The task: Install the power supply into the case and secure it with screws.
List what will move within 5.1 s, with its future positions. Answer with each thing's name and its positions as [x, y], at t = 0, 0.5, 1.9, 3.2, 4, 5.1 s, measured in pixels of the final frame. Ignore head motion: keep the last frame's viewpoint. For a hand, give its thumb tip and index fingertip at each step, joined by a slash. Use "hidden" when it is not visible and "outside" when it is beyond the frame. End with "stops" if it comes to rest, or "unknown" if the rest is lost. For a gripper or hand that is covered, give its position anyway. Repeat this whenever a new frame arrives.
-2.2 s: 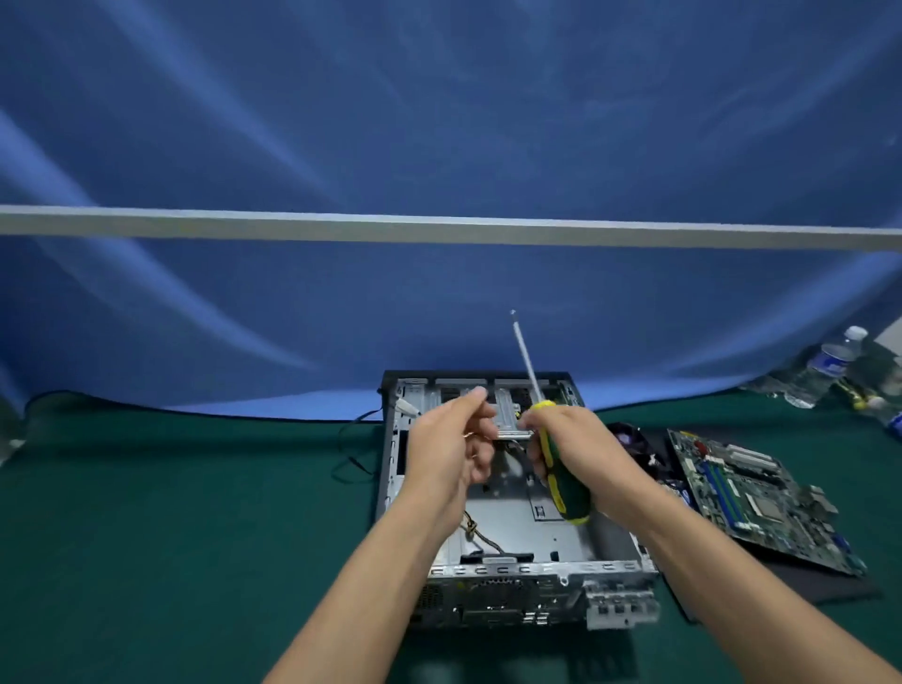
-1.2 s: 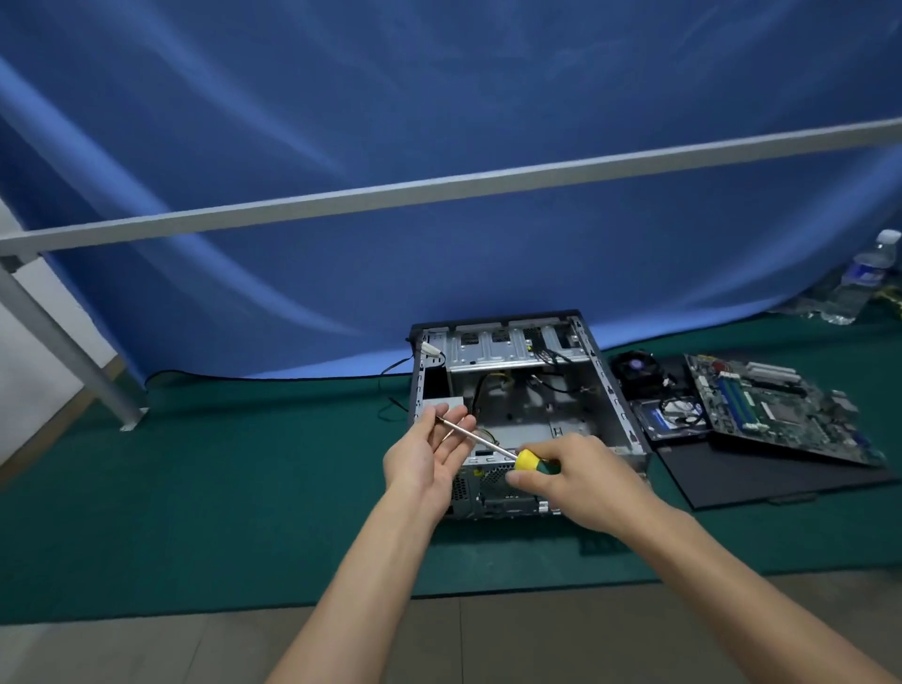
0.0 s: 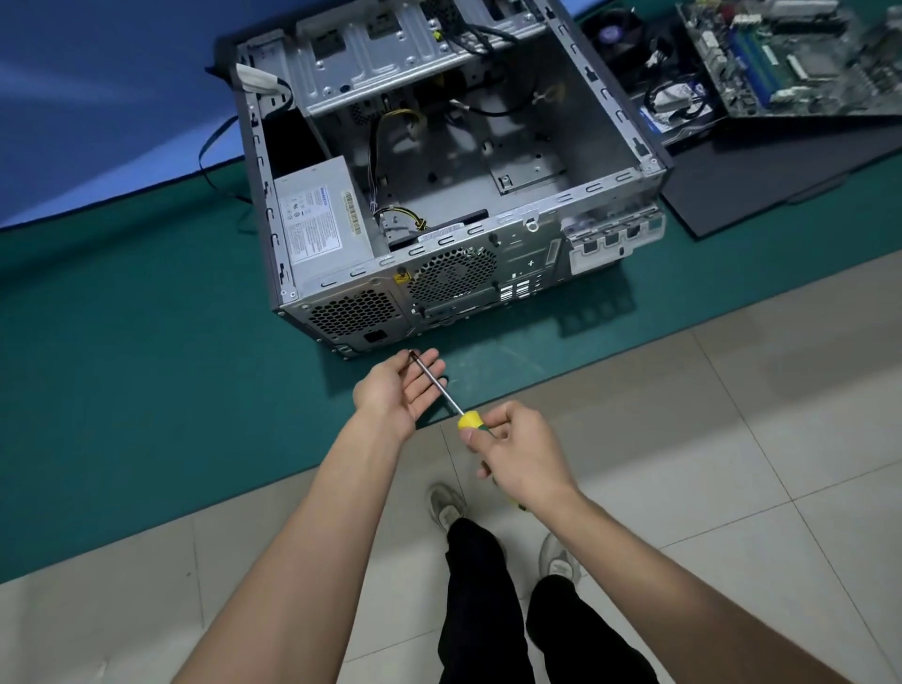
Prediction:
green and yellow screwdriver: [469, 420] [454, 412] [455, 404] [459, 407] [450, 416] [446, 414]
left hand: [412, 354]/[424, 353] [413, 344]/[425, 341] [441, 356]/[440, 371] [380, 211]/[367, 232] [405, 216]/[387, 223] [402, 209]/[384, 210]
right hand: [461, 426]/[476, 429] [447, 409]/[457, 419] [446, 385]/[441, 421] [446, 416]/[466, 429] [431, 422]/[443, 432] [420, 413]/[432, 431]

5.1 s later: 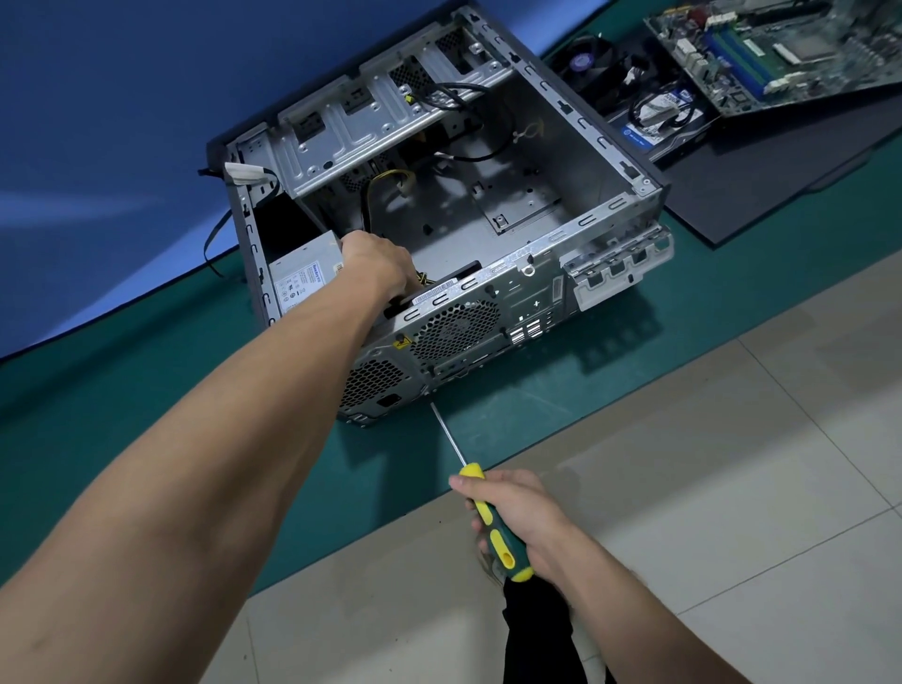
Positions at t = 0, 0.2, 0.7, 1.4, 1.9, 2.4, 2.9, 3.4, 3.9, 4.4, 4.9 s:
green and yellow screwdriver: [472, 475] [466, 483] [462, 482] [456, 489] [458, 480] [455, 484] [457, 482] [466, 481] stops
left hand: [400, 267]/[383, 270] [398, 264]/[385, 269] [398, 229]/[425, 241] [450, 438]/[459, 450] [450, 424]/[467, 442] [445, 423]/[466, 442] [445, 419]/[459, 436] [452, 418]/[466, 434] [450, 414]/[464, 433] [456, 413]/[466, 429] [451, 406]/[464, 425]
right hand: [444, 478]/[459, 495] [453, 466]/[448, 497] [445, 469]/[442, 500] [441, 467]/[437, 514] [447, 481]/[450, 525] [454, 475]/[439, 517] [456, 483]/[446, 514] [467, 477]/[452, 518] [451, 487]/[454, 519] [461, 481]/[467, 515] [468, 469]/[456, 507]

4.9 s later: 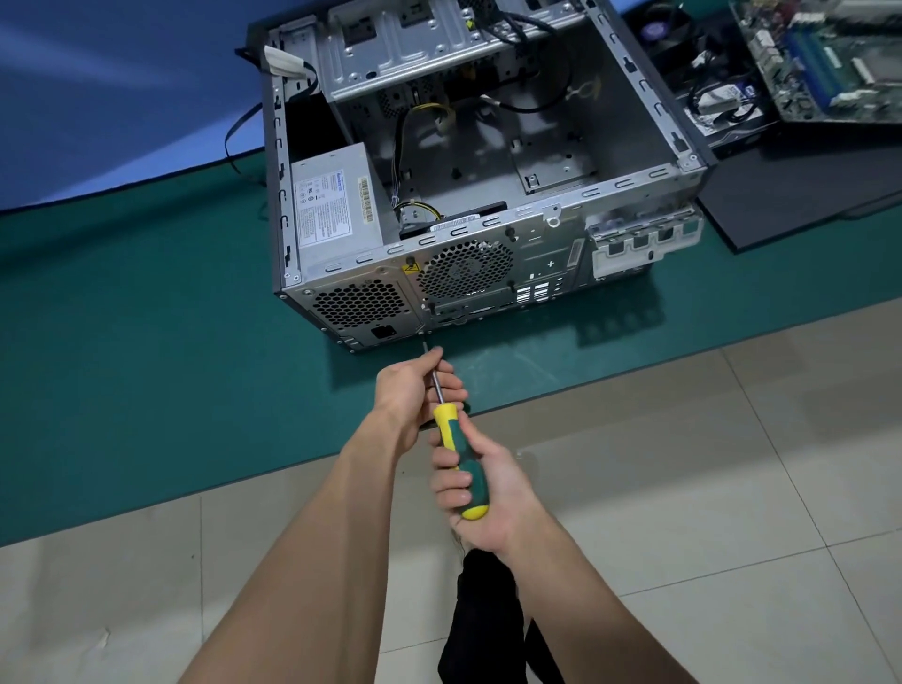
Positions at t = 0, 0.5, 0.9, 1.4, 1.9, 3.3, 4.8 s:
green and yellow screwdriver: [447, 415] [448, 419] [447, 417] [502, 369] [742, 3] [613, 109] outside
left hand: [443, 350]/[452, 370] [443, 351]/[455, 372] [440, 351]/[454, 370] [450, 323]/[470, 345] outside/[583, 6] [616, 31]/[614, 38] outside
right hand: [447, 410]/[428, 440] [450, 415]/[423, 439] [443, 411]/[428, 443] [493, 390]/[513, 404] [692, 51]/[768, 56] [614, 116]/[611, 129] outside

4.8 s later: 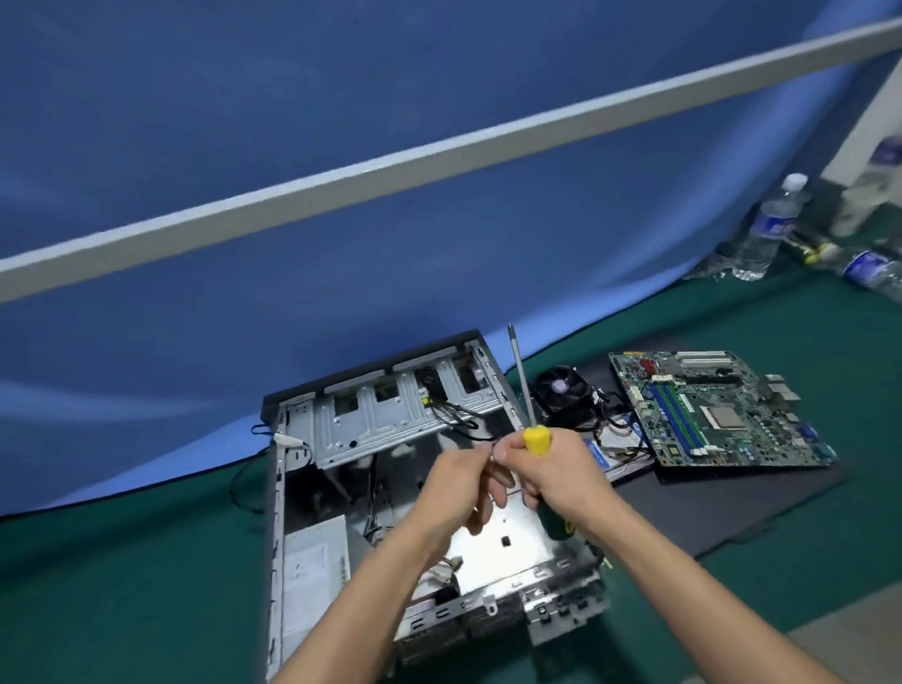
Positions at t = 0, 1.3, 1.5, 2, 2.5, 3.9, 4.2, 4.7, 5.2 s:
green and yellow screwdriver: [537, 439] outside outside outside outside outside outside outside outside
small metal screw: [492, 451] outside outside outside outside outside outside outside outside
left hand: [487, 438]/[508, 481] outside outside outside outside outside outside outside outside
right hand: [495, 450]/[497, 471] outside outside outside outside outside outside outside outside

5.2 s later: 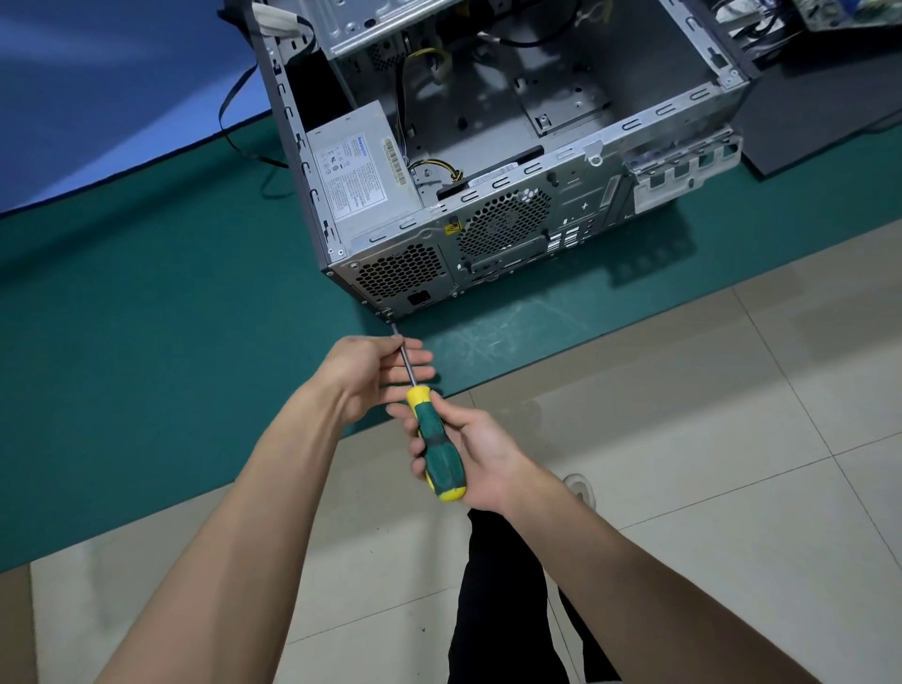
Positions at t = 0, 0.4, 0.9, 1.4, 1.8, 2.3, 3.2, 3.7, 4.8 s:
left hand: [399, 338]/[424, 348] [411, 336]/[414, 350] [398, 318]/[402, 320] [391, 319]/[407, 318] [404, 330]/[405, 335] [410, 335]/[414, 346] [405, 335]/[412, 345] [409, 336]/[417, 346] [410, 327]/[416, 349]
right hand: [419, 394]/[383, 416] [407, 394]/[415, 414] [429, 392]/[405, 417] [416, 384]/[406, 415] [403, 373]/[380, 417] [412, 381]/[389, 417] [414, 373]/[382, 422] [413, 381]/[385, 415] [400, 382]/[393, 412]

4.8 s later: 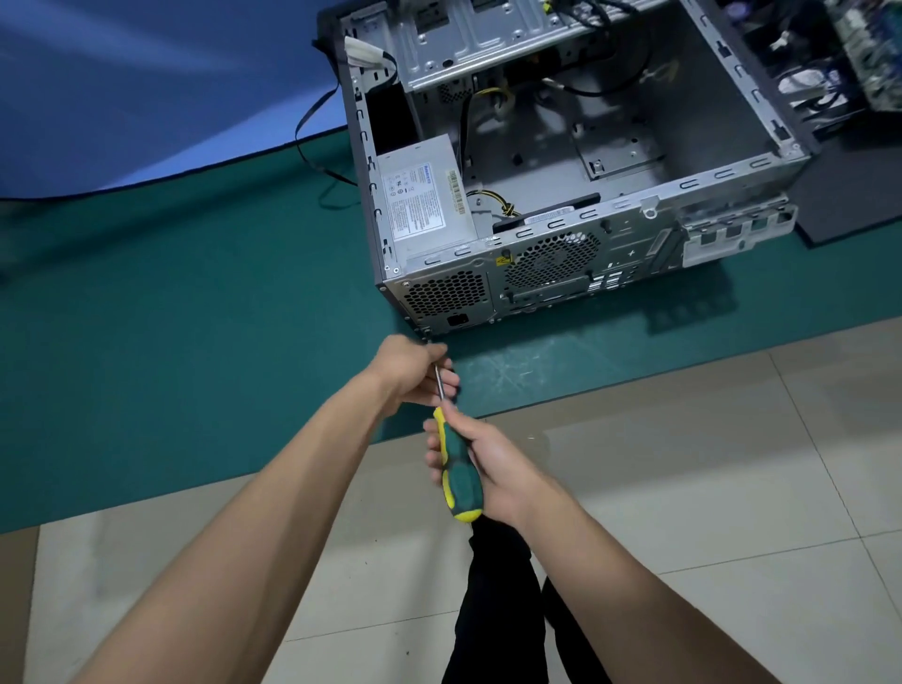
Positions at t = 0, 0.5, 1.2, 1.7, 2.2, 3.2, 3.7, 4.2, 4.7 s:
green and yellow screwdriver: [445, 416] [451, 418] [495, 398] [648, 225] outside [709, 104] [686, 114] [700, 107] [690, 110]
left hand: [446, 349]/[448, 370] [451, 348]/[442, 375] [448, 339]/[465, 355] [542, 160]/[567, 180] outside outside/[672, 66] [705, 8]/[669, 70] stops
right hand: [431, 401]/[421, 429] [426, 420]/[431, 437] [465, 395]/[480, 434] [628, 254]/[677, 267] outside [689, 108]/[686, 126] [682, 110]/[676, 130] [686, 111]/[682, 129] [682, 116]/[676, 120]

